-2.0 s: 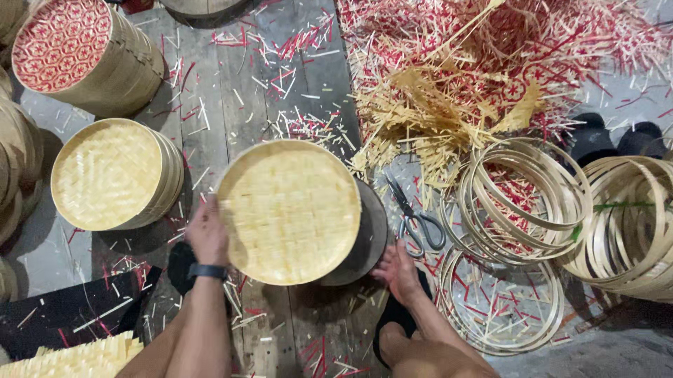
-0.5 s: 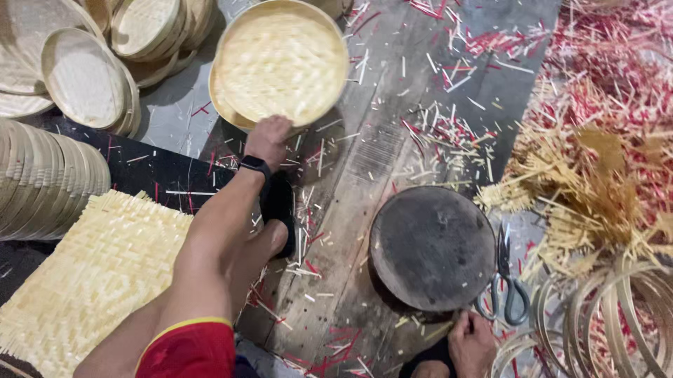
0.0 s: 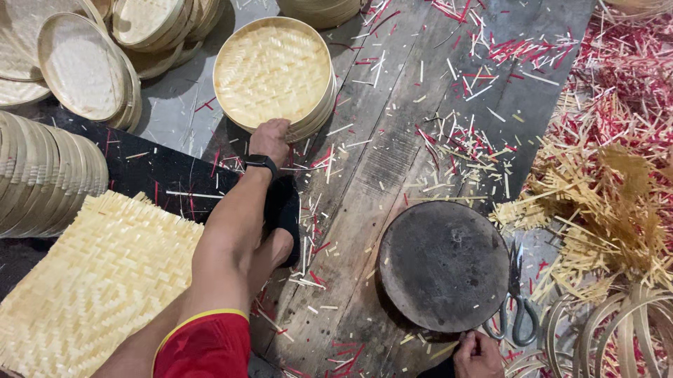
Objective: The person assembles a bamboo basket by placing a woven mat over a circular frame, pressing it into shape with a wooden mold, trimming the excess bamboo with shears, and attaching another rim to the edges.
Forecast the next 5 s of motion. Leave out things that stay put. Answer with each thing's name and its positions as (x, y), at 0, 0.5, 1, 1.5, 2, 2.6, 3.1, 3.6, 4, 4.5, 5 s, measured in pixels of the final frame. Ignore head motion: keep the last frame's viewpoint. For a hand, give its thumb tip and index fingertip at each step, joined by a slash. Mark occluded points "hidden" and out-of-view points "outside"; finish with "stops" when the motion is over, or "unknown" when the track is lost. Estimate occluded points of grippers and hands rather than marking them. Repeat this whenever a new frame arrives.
round woven bamboo tray: (272, 73) (278, 102) stops
square woven bamboo mat: (97, 283) (97, 283) (105, 295) (67, 288) (410, 248) (425, 265) (442, 269) (451, 271) (429, 268) (413, 264) (451, 298)
left hand: (280, 137)/(288, 126) (265, 134)/(266, 126) (159, 307)/(142, 281) (162, 296)/(154, 254) (386, 329)/(409, 316) (366, 246)/(360, 240) (379, 262)/(375, 255) (394, 266)/(390, 262) (371, 251)/(363, 244) (367, 247)/(355, 227) (458, 241)/(459, 239)
right hand: (470, 332)/(471, 332) (472, 335)/(474, 332) (455, 319)/(445, 326) (447, 328)/(437, 324) (515, 332)/(486, 323) (483, 308)/(489, 306) (424, 308)/(437, 278) (423, 307)/(438, 279) (446, 308)/(465, 284) outside outside

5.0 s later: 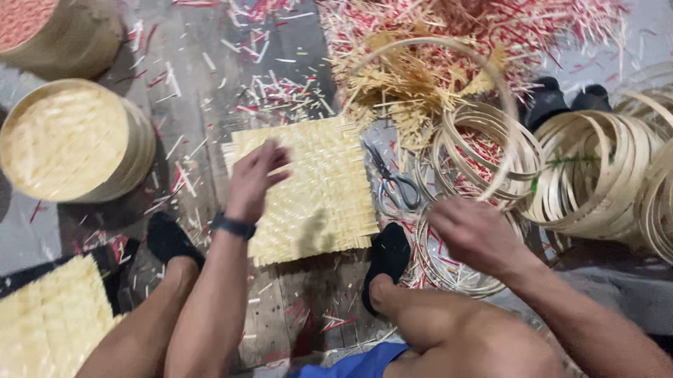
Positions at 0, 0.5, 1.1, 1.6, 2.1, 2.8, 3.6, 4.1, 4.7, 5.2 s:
bamboo rim hoop: (433, 124) (359, 241) (355, 208) (357, 242) (368, 255) (366, 199) (319, 178) (319, 178) (316, 160) (307, 167)
left hand: (268, 145)/(278, 146) (293, 189)/(310, 188) (321, 227)/(329, 214) (290, 151)/(302, 218) (272, 161)/(295, 215) (258, 152)/(275, 194) (210, 131)/(230, 156) (208, 143)/(209, 172) (203, 149)/(213, 178) (238, 176)/(233, 169)
right hand: (440, 226)/(430, 215) (318, 189)/(340, 142) (348, 224)/(364, 182) (313, 203)/(345, 188) (316, 194)/(332, 191) (363, 106)/(403, 129) (411, 109)/(395, 140) (410, 111)/(418, 144) (418, 108)/(424, 146) (370, 157)/(372, 148)

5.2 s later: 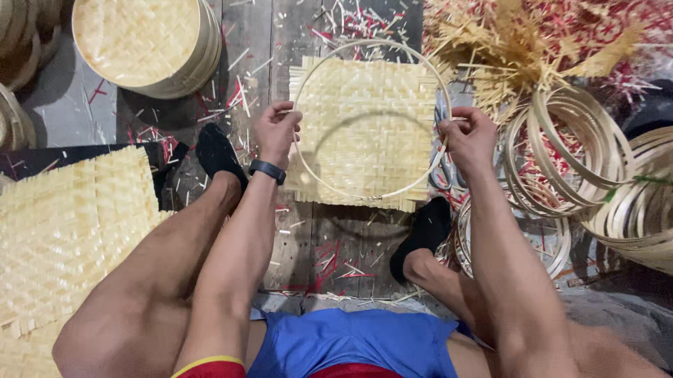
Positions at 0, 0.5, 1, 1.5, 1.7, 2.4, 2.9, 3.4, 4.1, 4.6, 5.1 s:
square woven bamboo mat: (363, 132) (363, 132) (363, 132) (363, 132) (363, 132) (363, 132) (363, 137) (363, 141) (359, 148) (355, 155) (353, 157)
bamboo rim hoop: (372, 120) (364, 136) (360, 140) (362, 143) (362, 144) (360, 151) (367, 153) (364, 156) (359, 157) (354, 161) (352, 160)
left hand: (298, 112)/(293, 104) (304, 135)/(300, 126) (303, 139)/(296, 132) (304, 143)/(299, 138) (304, 144)/(300, 138) (301, 151)/(296, 142) (356, 94)/(354, 81) (355, 89)/(355, 87) (359, 83)/(351, 94) (359, 84)/(349, 98) (355, 87)/(343, 97)
right hand: (444, 125)/(448, 115) (422, 137)/(427, 129) (419, 139)/(427, 134) (420, 142)/(426, 138) (420, 143)/(426, 139) (417, 145)/(422, 143) (344, 201)/(341, 165) (325, 203)/(337, 168) (372, 89)/(372, 88) (399, 100)/(398, 117) (393, 84)/(402, 92)

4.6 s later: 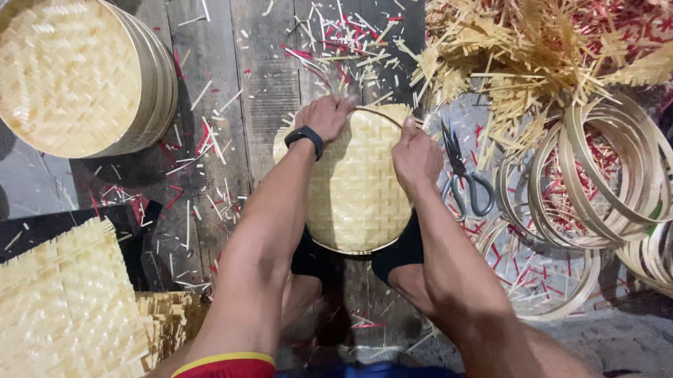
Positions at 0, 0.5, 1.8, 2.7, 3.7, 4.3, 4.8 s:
square woven bamboo mat: (355, 178) (353, 180) (341, 180) (352, 178) (368, 190) (372, 189) (367, 194)
bamboo rim hoop: (355, 181) (353, 180) (341, 180) (352, 179) (368, 190) (376, 190) (368, 194)
left hand: (354, 96)/(343, 109) (350, 97)/(336, 106) (251, 158)/(246, 160) (271, 159)/(287, 157) (364, 198)/(316, 188) (361, 206)/(336, 168) (402, 202)/(373, 163)
right hand: (408, 119)/(406, 133) (398, 101)/(411, 103) (562, 210)/(578, 206) (408, 177)/(417, 175) (373, 188)/(359, 144) (384, 204)/(382, 169) (450, 208)/(472, 189)

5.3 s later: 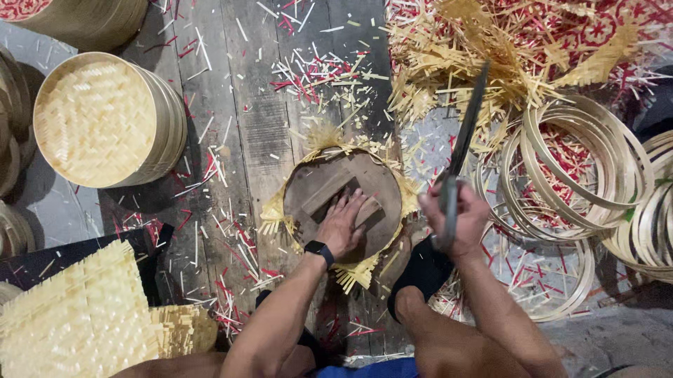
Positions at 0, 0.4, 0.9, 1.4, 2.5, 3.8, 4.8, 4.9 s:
square woven bamboo mat: (342, 208) (340, 208) (350, 196) (350, 195) (347, 208) (343, 216) (338, 213) (338, 214)
bamboo rim hoop: (343, 208) (341, 208) (350, 196) (351, 195) (350, 209) (344, 217) (341, 218) (339, 219)
round wooden mold: (343, 207) (341, 207) (350, 195) (351, 194) (351, 209) (345, 217) (342, 218) (340, 219)
grey-handled shears: (456, 168) (419, 194) (421, 203) (416, 179) (424, 183) (398, 185) (390, 180) (393, 183)
left hand: (360, 230)/(363, 195) (359, 231)/(363, 196) (377, 209)/(363, 171) (373, 213)/(365, 173) (349, 244)/(374, 208) (342, 250)/(366, 242) (374, 220)/(328, 185) (374, 224)/(330, 185)
right hand: (422, 199)/(429, 198) (403, 220)/(415, 226) (422, 221)/(443, 213) (424, 191)/(440, 192) (438, 194)/(450, 184) (413, 197)/(429, 186) (412, 188)/(422, 175) (421, 195)/(428, 184)

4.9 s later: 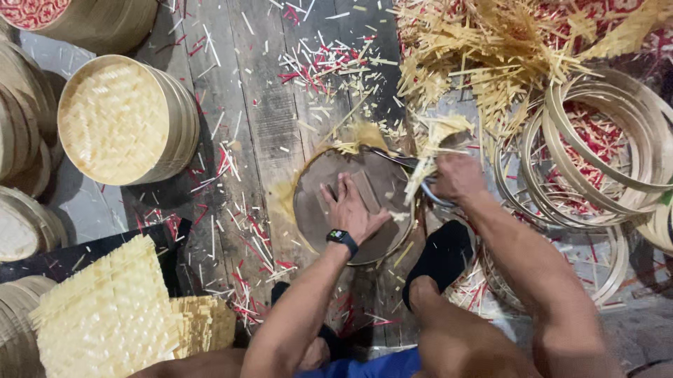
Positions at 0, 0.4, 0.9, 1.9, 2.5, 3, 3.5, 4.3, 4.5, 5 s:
grey-handled shears: (412, 166) (412, 162) (410, 158) (405, 164) (425, 171) (419, 170) (416, 167) (418, 171) (407, 168) (473, 135)
left hand: (389, 209)/(343, 170) (385, 221)/(351, 172) (375, 229)/(359, 176) (358, 231)/(375, 198) (352, 244)/(374, 222) (352, 250)/(370, 225) (378, 194)/(321, 188) (386, 219)/(341, 179) (384, 224)/(342, 179) (377, 204)/(348, 180)
right hand: (440, 178)/(448, 165) (425, 171)/(437, 158) (422, 171)/(436, 160) (423, 174)/(435, 158) (446, 183)/(453, 173) (434, 181)/(443, 167) (436, 172)/(445, 164) (429, 180)/(443, 169) (422, 179)/(434, 168) (463, 152)/(479, 154)

